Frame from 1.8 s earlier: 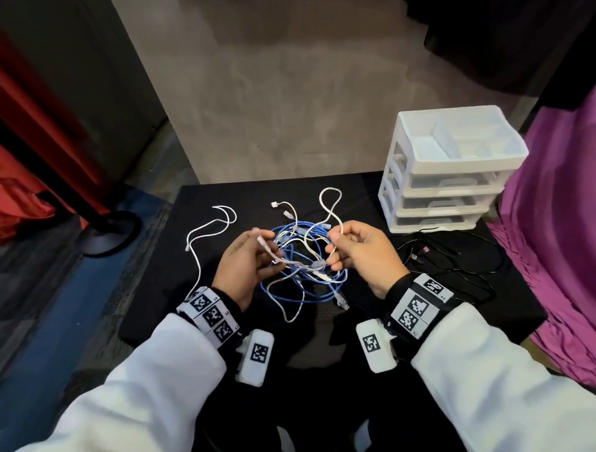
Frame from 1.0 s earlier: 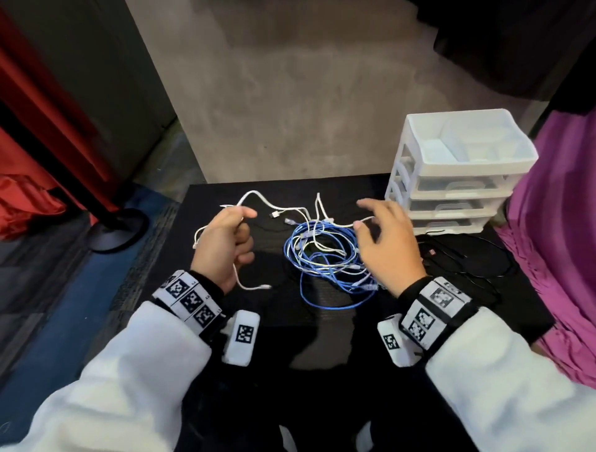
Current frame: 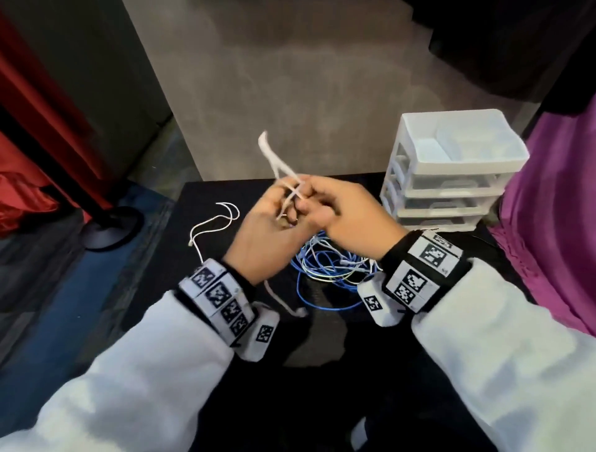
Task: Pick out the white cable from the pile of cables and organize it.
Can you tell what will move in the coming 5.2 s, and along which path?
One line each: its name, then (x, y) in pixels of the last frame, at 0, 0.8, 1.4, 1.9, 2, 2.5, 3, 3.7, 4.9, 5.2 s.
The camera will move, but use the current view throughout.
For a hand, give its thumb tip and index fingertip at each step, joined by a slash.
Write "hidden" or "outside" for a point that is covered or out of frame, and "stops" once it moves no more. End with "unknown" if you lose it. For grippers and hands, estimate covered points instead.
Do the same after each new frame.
white USB cable: (282, 177) (289, 185) (192, 101) (206, 196) (221, 238) (220, 228) stops
cream USB cable: (321, 261) (321, 261) (321, 261) (321, 261) (321, 261) (311, 246) (340, 215) (345, 133) (225, 84) (252, 131)
left hand: (319, 208)/(311, 189) (283, 206)/(275, 233) (203, 84)/(222, 98) (228, 197)/(220, 197) (228, 241)/(210, 218) (266, 246)/(270, 237) (320, 213)/(323, 214) (285, 181)/(289, 194) (236, 75)/(261, 99) (262, 131)/(279, 141)
right hand: (305, 203)/(298, 205) (320, 210)/(315, 216) (341, 264)/(340, 272) (330, 257)/(332, 264) (327, 259)/(331, 267) (346, 274)/(345, 276) (343, 249)/(349, 261) (372, 146)/(366, 162) (334, 217)/(342, 232) (355, 180)/(344, 183)

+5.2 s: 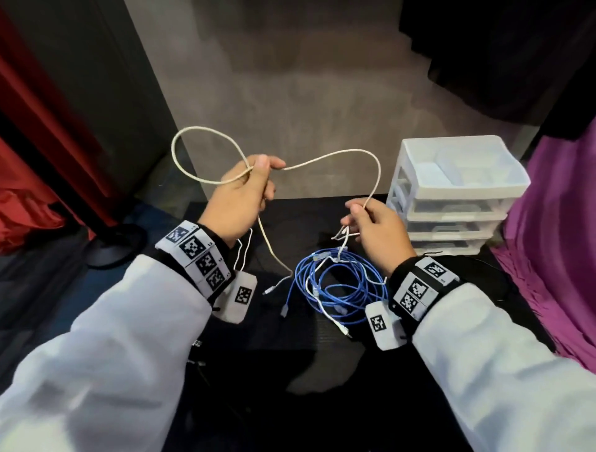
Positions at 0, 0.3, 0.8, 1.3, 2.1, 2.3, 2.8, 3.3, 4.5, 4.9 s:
cream USB cable: (253, 168) (300, 209) (285, 210) (283, 226) (151, 140) (232, 248) (267, 264) (244, 271) (223, 263) (223, 263)
white USB cable: (331, 270) (331, 270) (322, 275) (321, 271) (333, 269) (336, 264) (344, 264) (344, 264) (355, 242) (328, 242)
left hand: (264, 158)/(281, 168) (331, 215)/(322, 216) (308, 208)/(311, 213) (303, 220)/(305, 226) (178, 134)/(183, 138) (230, 267)/(237, 252) (276, 276)/(281, 261) (253, 289)/(241, 297) (321, 253)/(321, 261) (310, 211)/(315, 208)
right hand: (356, 205)/(346, 208) (331, 218)/(325, 227) (319, 236)/(315, 227) (327, 242)/(318, 217) (352, 261)/(342, 245) (348, 265)/(338, 249) (335, 294)/(343, 250) (340, 301)/(349, 271) (373, 221)/(369, 209) (336, 261)/(346, 243)

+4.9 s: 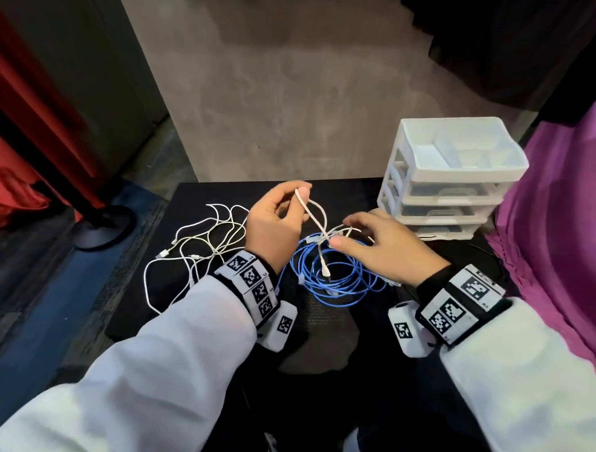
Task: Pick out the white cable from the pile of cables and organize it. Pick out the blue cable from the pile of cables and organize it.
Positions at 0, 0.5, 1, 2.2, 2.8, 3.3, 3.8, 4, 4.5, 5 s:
white USB cable: (321, 224) (332, 204) (323, 191) (315, 227) (303, 182) (311, 213) (210, 209) (209, 236) (194, 248) (194, 248)
blue ethernet cable: (335, 272) (335, 272) (335, 272) (335, 272) (335, 272) (335, 272) (335, 272) (335, 272) (325, 270) (338, 255)
left hand: (303, 191)/(308, 188) (296, 198)/(298, 212) (242, 202)/(247, 219) (311, 221)/(309, 243) (238, 193)/(248, 210) (284, 208)/(302, 219) (214, 205)/(211, 221) (218, 239)/(208, 249) (304, 270)/(308, 270) (323, 275)/(320, 275)
right hand: (329, 243)/(341, 225) (364, 204)/(359, 207) (390, 178)/(388, 186) (312, 236)/(333, 231) (360, 201)/(365, 218) (324, 207)/(329, 219) (321, 273)/(328, 275) (323, 292)/(325, 286) (337, 302)/(343, 283) (347, 231)/(347, 236)

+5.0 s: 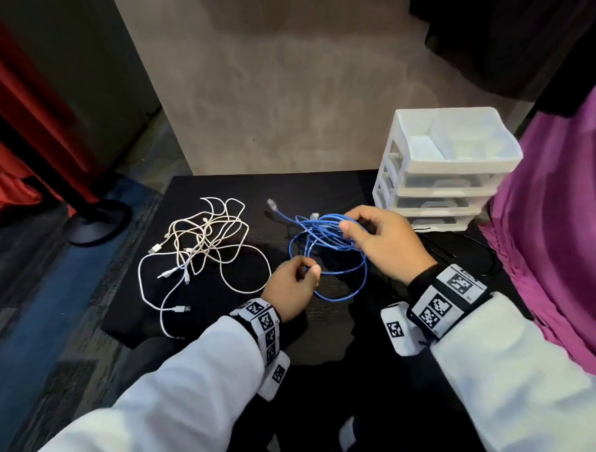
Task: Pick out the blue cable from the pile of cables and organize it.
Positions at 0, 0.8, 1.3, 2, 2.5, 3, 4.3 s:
blue ethernet cable: (328, 247) (304, 253) (281, 249) (283, 248) (274, 229) (265, 245) (292, 250)
left hand: (318, 268)/(315, 268) (304, 245)/(296, 233) (264, 234)/(260, 222) (270, 225)/(274, 215) (250, 203)/(254, 189) (242, 217)/(247, 211) (291, 225)/(293, 211)
right hand: (341, 223)/(342, 228) (334, 221)/(322, 233) (442, 125)/(427, 140) (331, 199)/(330, 167) (318, 233)/(319, 230) (359, 196)/(357, 199) (361, 172)/(342, 168)

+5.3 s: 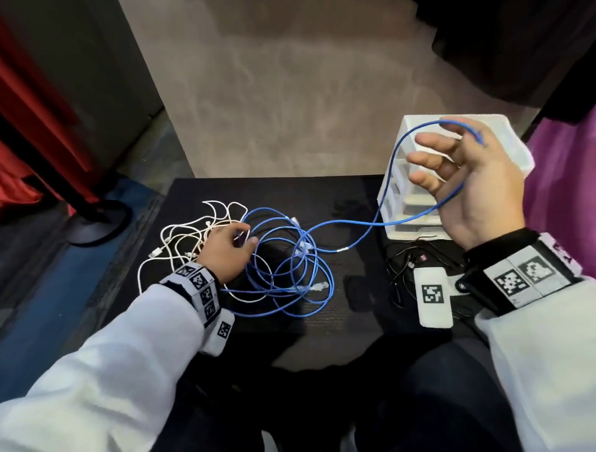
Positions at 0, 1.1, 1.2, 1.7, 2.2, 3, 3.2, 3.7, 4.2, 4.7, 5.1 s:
blue ethernet cable: (377, 222) (312, 265) (312, 262) (315, 257) (320, 257) (332, 262) (365, 247) (414, 211) (308, 224) (359, 211) (478, 112)
blue ethernet cable: (287, 264) (303, 277) (302, 277) (306, 277) (309, 282) (306, 285) (310, 281) (296, 266) (293, 276) (289, 255) (287, 255)
left hand: (258, 240)/(250, 230) (303, 252)/(309, 256) (305, 250)/(309, 258) (310, 249)/(315, 257) (311, 249)/(311, 265) (278, 222)/(282, 239) (293, 253)/(289, 252) (287, 263)/(281, 264) (303, 193)/(314, 209) (315, 303)/(309, 285) (288, 284)/(282, 279)
right hand: (453, 142)/(441, 123) (316, 273)/(318, 262) (309, 268)/(313, 263) (315, 247)/(308, 245) (313, 251)/(320, 255) (333, 247)/(328, 250) (379, 209)/(368, 210) (497, 130)/(478, 127) (307, 251)/(309, 225) (370, 181)/(363, 192) (538, 44)/(517, 54)

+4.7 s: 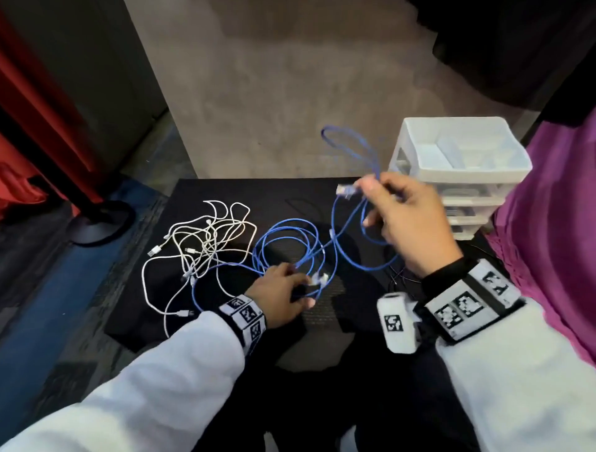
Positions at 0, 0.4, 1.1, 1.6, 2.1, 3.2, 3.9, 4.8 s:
blue ethernet cable: (359, 210) (472, 114) (443, 140) (372, 192) (359, 226) (338, 232) stops
blue ethernet cable: (291, 253) (288, 254) (295, 252) (303, 256) (295, 251) (264, 224) (241, 228) (224, 212)
blue ethernet cable: hidden hidden hidden hidden hidden (273, 215) (365, 203) (383, 202)
left hand: (315, 300)/(310, 284) (289, 283)/(284, 277) (281, 252)/(275, 256) (293, 204)/(302, 205) (315, 244)/(313, 237) (260, 218)/(268, 228) (202, 201)/(212, 216) (185, 173)/(185, 205)
right hand: (369, 181)/(362, 192) (527, 51)/(508, 60) (463, 99)/(449, 109) (374, 190)/(373, 192) (350, 208)/(349, 214) (292, 259)/(291, 246) (413, 189)/(409, 188) (424, 171)/(406, 172)

